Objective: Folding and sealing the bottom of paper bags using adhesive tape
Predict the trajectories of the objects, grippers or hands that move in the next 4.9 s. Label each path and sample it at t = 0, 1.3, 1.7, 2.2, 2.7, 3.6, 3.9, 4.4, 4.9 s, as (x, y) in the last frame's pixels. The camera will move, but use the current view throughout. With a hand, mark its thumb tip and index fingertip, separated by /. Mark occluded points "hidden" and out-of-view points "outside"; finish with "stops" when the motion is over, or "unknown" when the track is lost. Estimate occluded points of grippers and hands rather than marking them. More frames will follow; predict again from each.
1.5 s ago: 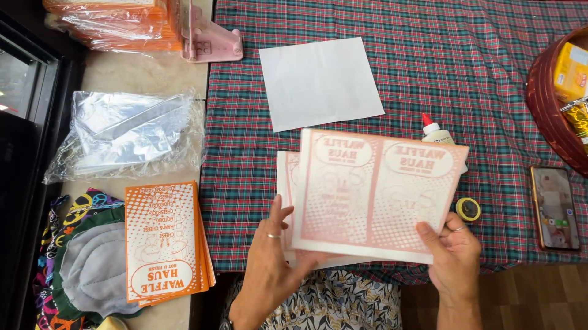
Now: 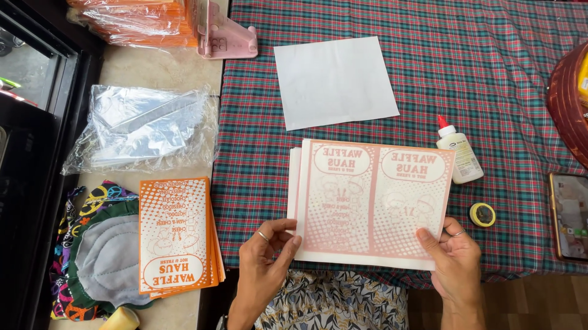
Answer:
Waffle Haus printed paper bag sheet: (375, 204) (365, 207) (360, 204) (351, 202) stops
left hand: (297, 238)/(295, 224) (332, 257)/(340, 249) (329, 248)/(335, 244) (326, 249)/(331, 244) (304, 254)/(304, 243) (304, 259)/(296, 248) (298, 251)/(294, 246) (306, 260)/(297, 245) (302, 257)/(297, 248)
right hand: (421, 234)/(427, 221) (419, 232)/(418, 219) (377, 255)/(381, 250) (352, 249)/(354, 247) stops

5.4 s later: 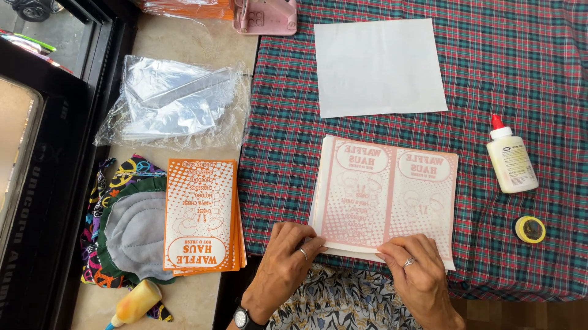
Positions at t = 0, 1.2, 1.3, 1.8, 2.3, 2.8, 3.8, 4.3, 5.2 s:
left hand: (321, 245)/(323, 239) (319, 251)/(317, 235) (322, 249)/(319, 237) (324, 249)/(318, 240) (322, 245)/(317, 239) (324, 235)/(318, 234) (329, 242)/(331, 222) (341, 230)/(362, 215) (335, 237)/(341, 222)
right hand: (380, 251)/(382, 246) (379, 252)/(380, 246) (378, 252)/(380, 246) (378, 250)/(380, 246) (377, 250)/(380, 248) (377, 249)/(380, 245) (381, 247)/(387, 245) (412, 241)/(416, 237) (395, 250)/(398, 240)

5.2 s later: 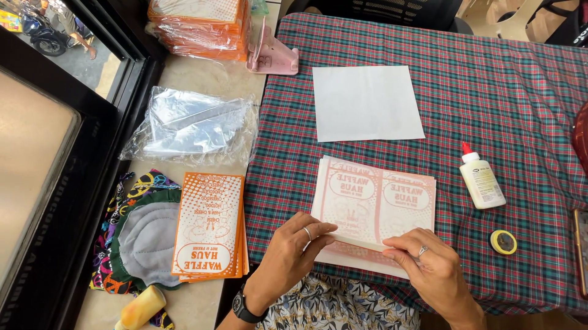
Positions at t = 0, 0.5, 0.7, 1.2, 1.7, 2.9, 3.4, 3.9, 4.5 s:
left hand: (331, 238)/(336, 225) (318, 238)/(321, 240) (315, 247)/(318, 244) (321, 250)/(315, 246) (321, 244)/(311, 246) (326, 268)/(331, 248) (338, 280)/(351, 253) (347, 292)/(361, 255) (350, 303)/(365, 255)
right hand: (383, 253)/(386, 244) (371, 257)/(377, 252) (369, 258)/(373, 257) (368, 262)/(373, 255) (367, 256)/(374, 256) (366, 255)/(372, 256) (386, 262)/(388, 259) (382, 262)/(386, 259) (399, 266)/(403, 262)

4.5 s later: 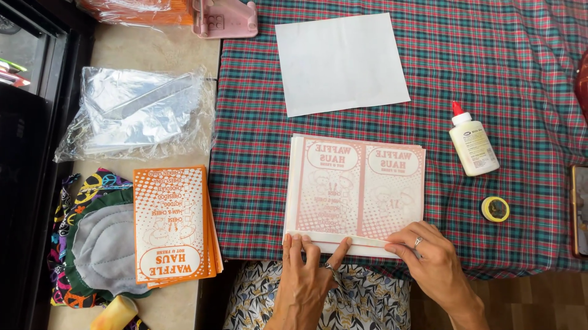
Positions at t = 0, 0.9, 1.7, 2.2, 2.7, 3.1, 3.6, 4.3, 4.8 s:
small yellow tape roll: (495, 209) (495, 209) (495, 207) (407, 250) (421, 248) (423, 249) (365, 246) (339, 247) (312, 242)
left hand: (338, 285)/(349, 239) (321, 261)/(354, 240) (321, 261)/(354, 238) (324, 262)/(355, 236) (326, 264)/(354, 238) (323, 262)/(355, 238) (336, 278)/(330, 235) (349, 257)/(337, 241) (318, 246)/(306, 234)
right hand: (386, 248)/(390, 243) (401, 248)/(406, 241) (479, 213)/(497, 207) (394, 256)/(401, 243) (406, 256)/(413, 241) (410, 256)/(419, 242) (352, 262)/(373, 228) (355, 249)/(350, 241) (356, 250)/(352, 243)

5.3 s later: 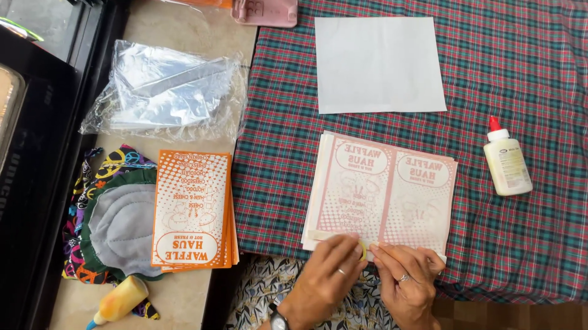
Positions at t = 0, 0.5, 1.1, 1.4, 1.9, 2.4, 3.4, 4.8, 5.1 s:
Waffle Haus printed paper bag sheet: (383, 198) (384, 197) (385, 200) (386, 203) (365, 187) (367, 188) (367, 183) stops
small yellow tape roll: (356, 249) (283, 216) (276, 216) stops
left hand: (364, 264)/(359, 250) (298, 238)/(314, 227) (322, 241)/(325, 233) (332, 258)/(341, 223) (368, 253)/(370, 246) (373, 253)/(377, 253) (403, 245)/(387, 249) (373, 254)/(370, 235) (337, 238)/(324, 236)
right hand: (379, 256)/(373, 247) (375, 258)/(373, 247) (345, 254)/(352, 242) (366, 250)/(366, 250) (412, 245)/(408, 235) (408, 259)/(411, 251) (414, 253)/(416, 252) (407, 273)/(404, 265) (385, 274)/(385, 253)

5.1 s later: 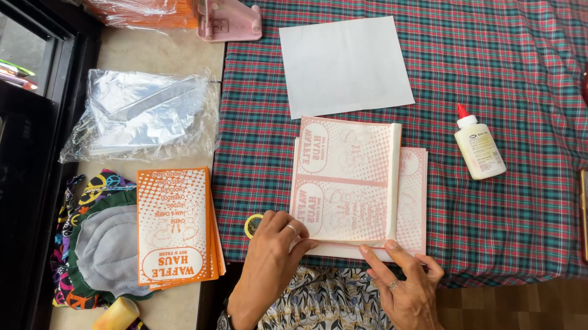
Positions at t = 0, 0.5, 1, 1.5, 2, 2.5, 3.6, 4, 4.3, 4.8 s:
left hand: (316, 240)/(304, 239) (306, 232)/(293, 235) (306, 234)/(293, 235) (298, 233)/(291, 230) (288, 242)/(305, 233) (272, 230)/(267, 210) (288, 237)/(283, 226) (295, 246)/(302, 226) (364, 269)/(365, 245) (358, 268)/(363, 250)
right hand: (370, 270)/(368, 249) (367, 266)/(363, 247) (366, 265)/(364, 245) (364, 263)/(362, 243) (361, 268)/(362, 244) (361, 265)/(362, 243) (363, 269)/(368, 245) (364, 268)/(386, 242) (366, 270)/(395, 245) (362, 268)/(394, 241)

